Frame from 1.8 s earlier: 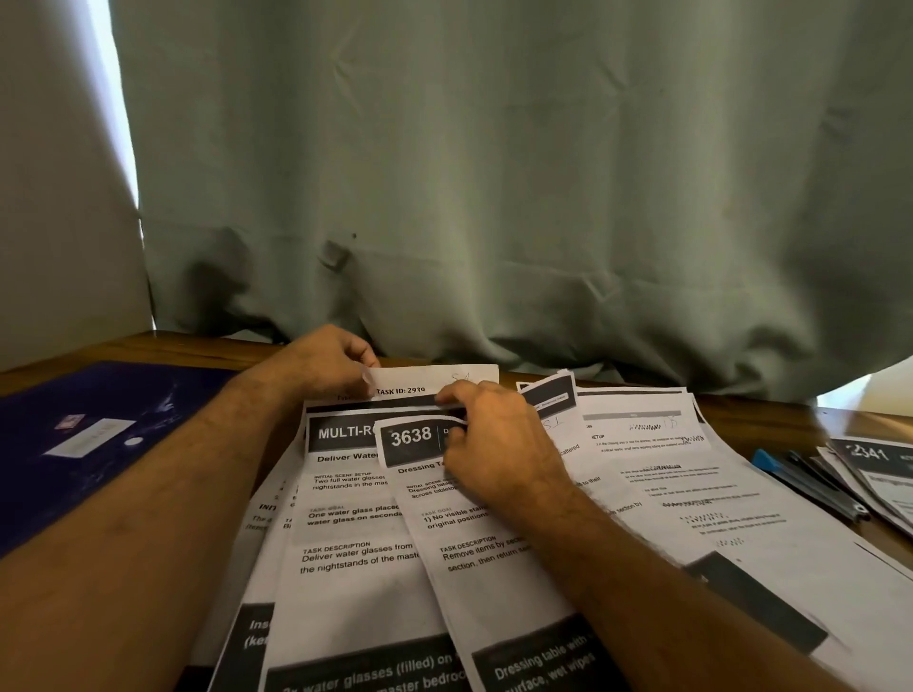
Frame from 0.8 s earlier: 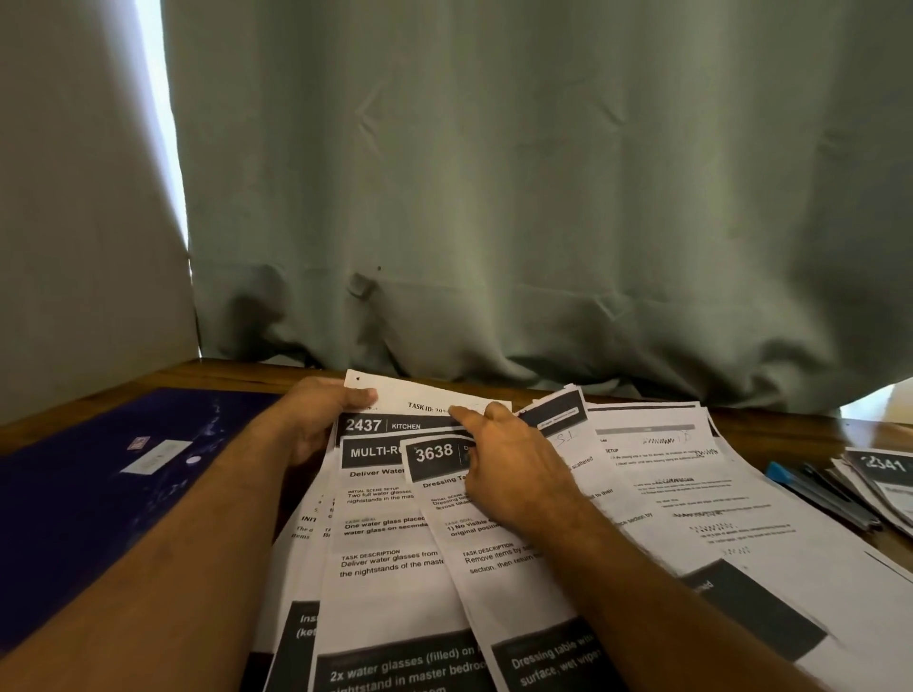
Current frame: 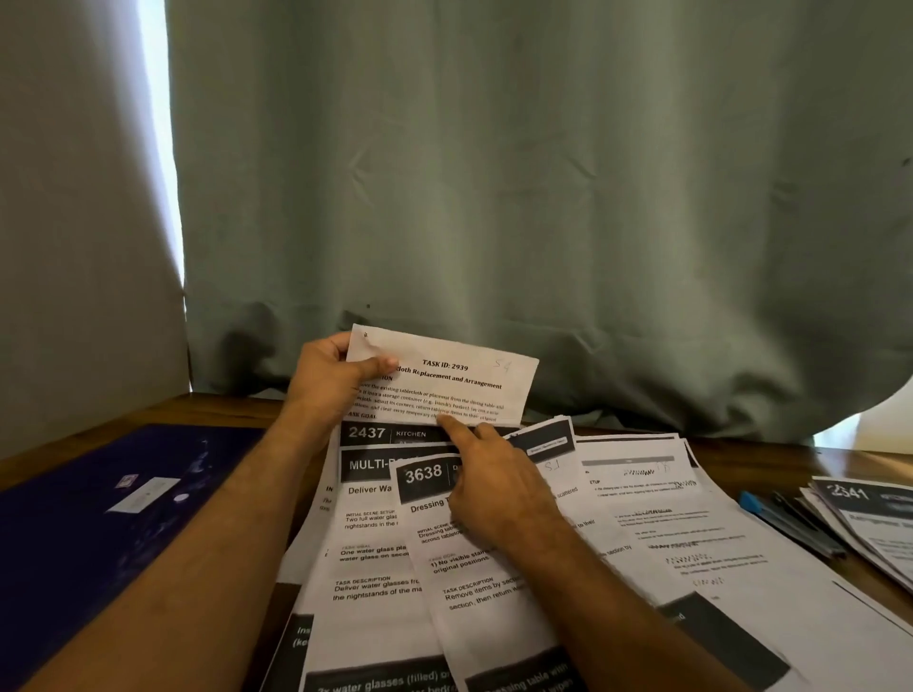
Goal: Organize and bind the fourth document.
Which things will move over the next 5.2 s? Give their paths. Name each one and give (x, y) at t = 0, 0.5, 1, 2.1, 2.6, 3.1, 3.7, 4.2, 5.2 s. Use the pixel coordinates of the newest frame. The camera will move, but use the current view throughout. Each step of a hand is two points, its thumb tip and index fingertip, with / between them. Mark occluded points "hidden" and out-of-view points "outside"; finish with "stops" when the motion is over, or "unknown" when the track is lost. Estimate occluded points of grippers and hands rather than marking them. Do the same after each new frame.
stack of printed sheets headed 3638 Dressing Table: (492, 585) (493, 557) (563, 436) (650, 550) (644, 568) (655, 567) (641, 567) (643, 561) (739, 589)
white sheet titled Task ID 2939: (435, 385) (435, 349) (526, 194) (541, 518) (540, 530) hidden hidden hidden hidden
left hand: (394, 359)/(386, 346) (390, 246)/(389, 247) (474, 82)/(485, 84) (524, 408)/(552, 411) (518, 422)/(547, 432) (568, 420)/(578, 424) (548, 427)/(556, 422) (553, 422)/(569, 418) (592, 460)/(568, 436)
right hand: (439, 482)/(440, 402) (448, 454)/(459, 373) (552, 252)/(537, 233) (611, 400)/(596, 381) (605, 423)/(600, 417) (616, 415)/(610, 407) (601, 416)/(595, 394) (602, 418)/(591, 384) (702, 452)/(678, 449)

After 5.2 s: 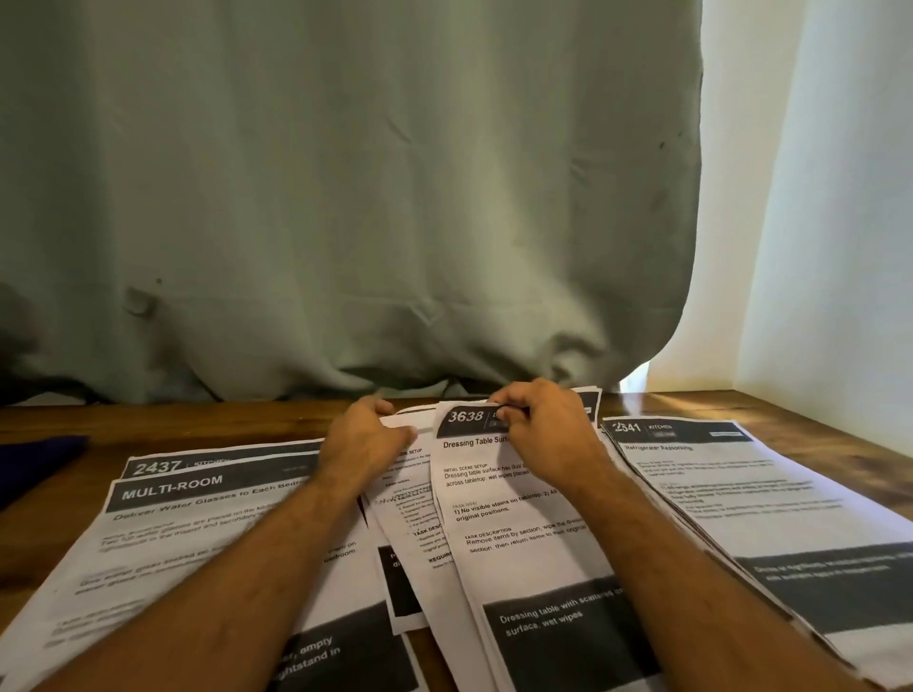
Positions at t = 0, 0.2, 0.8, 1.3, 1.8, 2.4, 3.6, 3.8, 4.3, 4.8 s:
stack of printed sheets headed 3638 Dressing Table: (531, 528) (520, 536) (522, 557) (520, 561) (523, 554) (519, 558) (524, 558) (524, 554) (520, 553) (515, 524)
printed sheet headed 2692 Dining Area: hidden hidden hidden hidden hidden hidden (422, 433) (435, 416) (418, 385) (411, 218)
left hand: (415, 430)/(394, 408) (412, 422)/(403, 409) (426, 424)/(423, 414) (407, 428)/(419, 419) (429, 407)/(434, 411) (423, 440)/(413, 426) (394, 432)/(366, 396) (401, 402)/(400, 404) (345, 312)/(349, 317) (255, 82)/(262, 91)
right hand: (505, 408)/(485, 409) (488, 427)/(468, 428) (497, 459)/(464, 396) (492, 464)/(464, 448) (498, 451)/(470, 425) (487, 467)/(455, 412) (500, 459)/(474, 444) (493, 435)/(470, 423) (485, 437)/(473, 424) (493, 402)/(487, 394)

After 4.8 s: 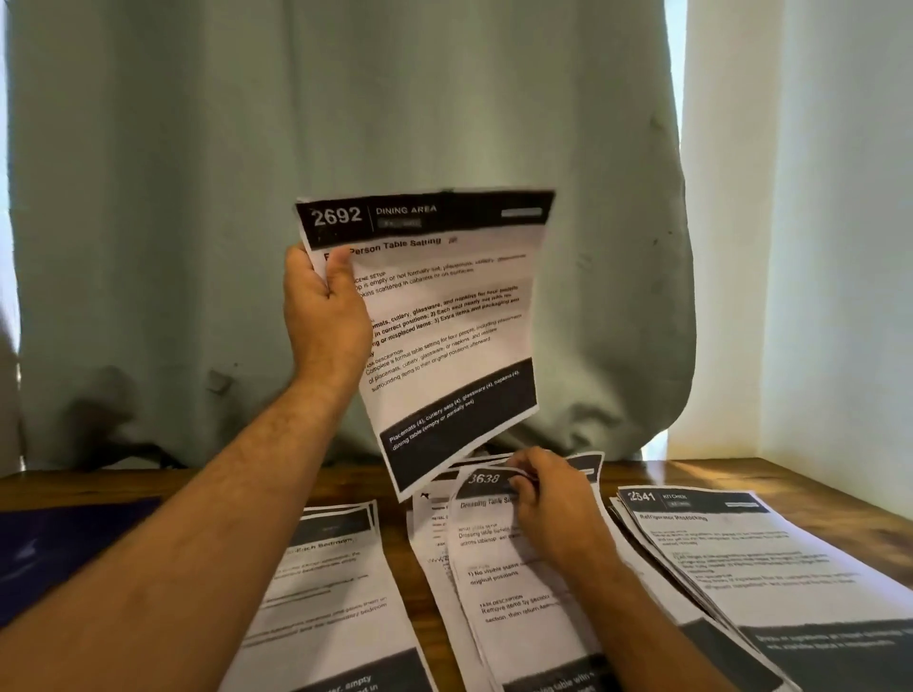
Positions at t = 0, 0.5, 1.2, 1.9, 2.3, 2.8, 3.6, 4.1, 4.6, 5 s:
stack of printed sheets headed 3638 Dressing Table: (531, 585) (545, 526) (458, 567) (458, 593) (451, 592) (434, 564) (414, 476) (380, 393) (389, 425) (393, 429)
printed sheet headed 2692 Dining Area: (439, 328) (421, 415) (360, 546) hidden hidden hidden hidden hidden hidden hidden
left hand: (333, 246)/(337, 250) (348, 347)/(349, 347) (359, 475)/(376, 470) (386, 491)/(391, 481) (372, 485)/(381, 480) (336, 474)/(344, 476) (357, 477)/(354, 454) (335, 417)/(325, 394) (338, 427)/(333, 419) (342, 433)/(338, 418)
right hand: (510, 472)/(504, 465) (520, 362)/(509, 347) (418, 436)/(410, 419) (425, 460)/(426, 453) (423, 468)/(426, 438) (454, 500)/(460, 521) (458, 481)/(449, 466) (406, 446)/(420, 429) (435, 428)/(446, 416) (439, 421)/(459, 404)

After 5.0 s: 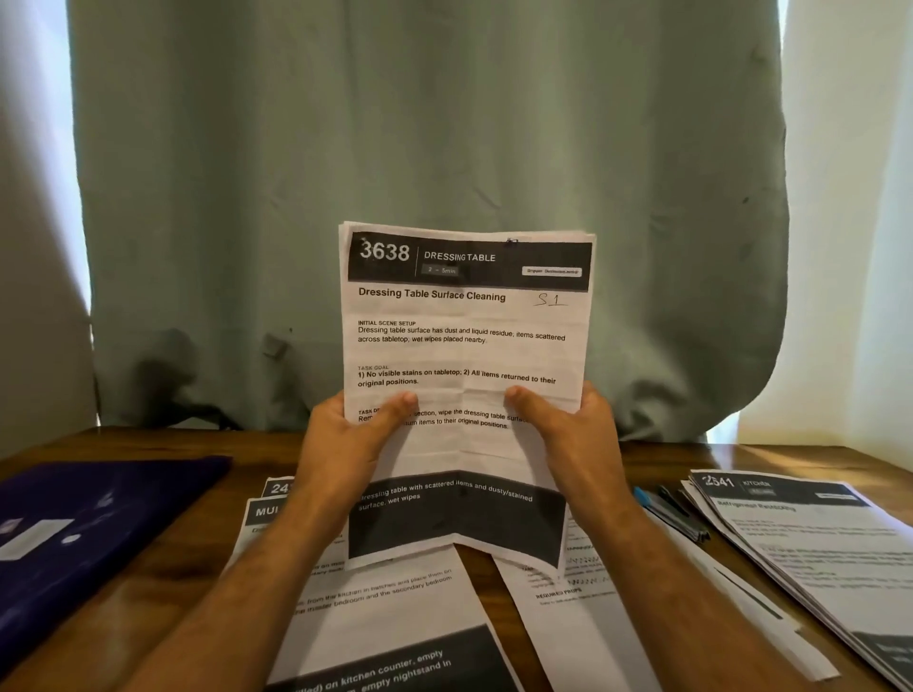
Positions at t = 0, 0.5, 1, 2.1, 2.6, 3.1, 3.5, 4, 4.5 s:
stack of printed sheets headed 3638 Dressing Table: (461, 397) (463, 410) (458, 406) (454, 405) (495, 514) (470, 556) (477, 570) (483, 573) (488, 578)
left hand: (410, 398)/(403, 383) (421, 412)/(408, 392) (409, 402)/(402, 388) (410, 428)/(406, 408) (450, 523)/(454, 518) (393, 453)/(400, 468) (400, 460)/(404, 465) (376, 446)/(397, 449) (387, 450)/(404, 452)
right hand: (511, 389)/(530, 372) (507, 397)/(523, 375) (501, 403)/(518, 384) (497, 409)/(508, 385) (558, 436)/(560, 455) (524, 478)/(521, 474) (527, 454)/(521, 465) (552, 433)/(545, 429) (549, 429)/(537, 439)

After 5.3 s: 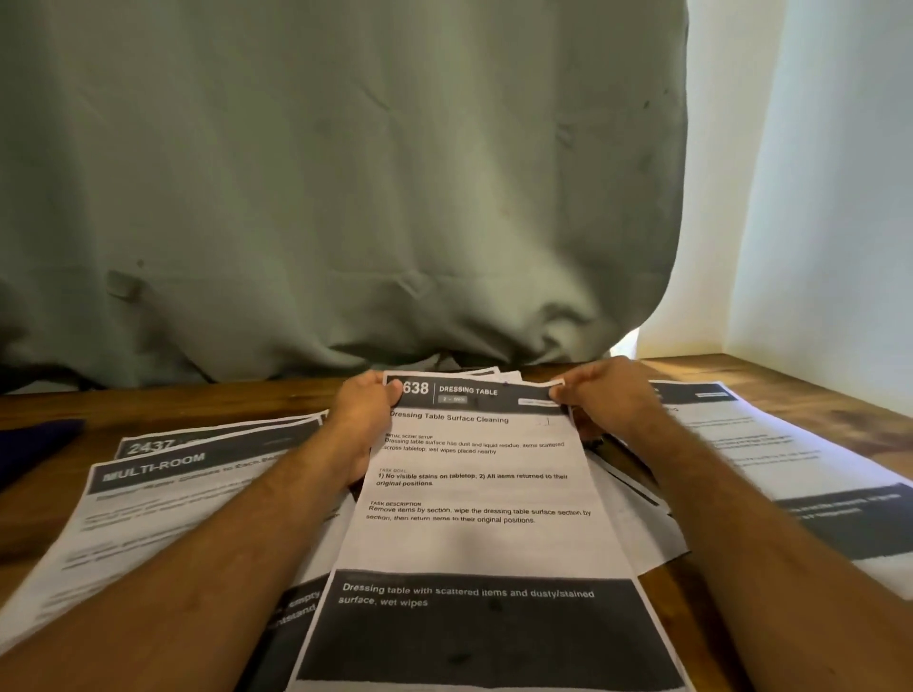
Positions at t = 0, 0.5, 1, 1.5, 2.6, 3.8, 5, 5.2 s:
small blue stapler: hidden hidden (572, 368) (447, 331) (456, 373) stops
left hand: (398, 383)/(402, 394) (396, 390)/(401, 395) (393, 388)/(398, 396) (403, 383)/(409, 386) (415, 381)/(425, 376) (420, 381)/(421, 374) (438, 380)/(435, 373) (437, 379)/(424, 380)
right hand: (552, 394)/(555, 399) (557, 424)/(547, 409) (576, 371)/(576, 359) (448, 347)/(442, 303) (458, 382)/(445, 367) (435, 392)/(450, 349) (438, 387)/(437, 343) (437, 386)/(434, 344)

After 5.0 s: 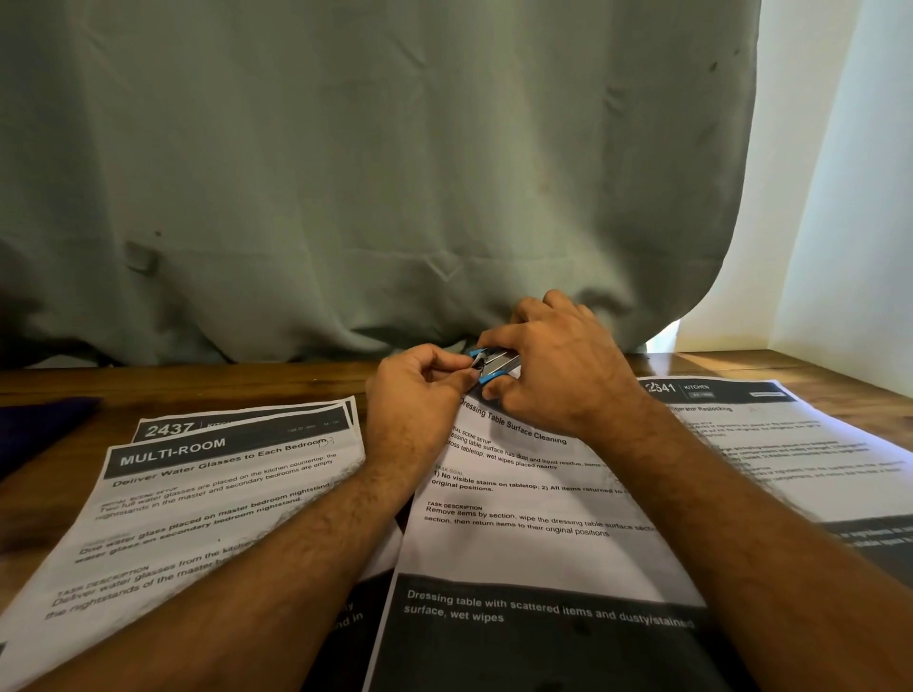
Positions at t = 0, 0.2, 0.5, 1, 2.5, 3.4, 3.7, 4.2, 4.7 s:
stack of printed sheets headed 3638 Dressing Table: (534, 514) (533, 513) (534, 512) (535, 513) (544, 515) (526, 485) (515, 473) (531, 439) (600, 417)
small blue stapler: (495, 364) (491, 364) (496, 362) (499, 367) (594, 394) hidden hidden hidden hidden
left hand: (473, 369)/(471, 361) (473, 368)/(459, 369) (476, 367)/(464, 356) (480, 370)/(469, 361) (448, 379)/(453, 380) (410, 358)/(419, 359) (390, 352)/(401, 353) (453, 374)/(456, 365) (525, 360)/(519, 342)
right hand: (475, 376)/(473, 329) (474, 375)/(470, 330) (478, 374)/(476, 330) (486, 371)/(477, 336) (592, 408)/(616, 397) (558, 333)/(556, 357) (572, 406)/(532, 392) (584, 376)/(571, 364) (705, 400)/(674, 380)

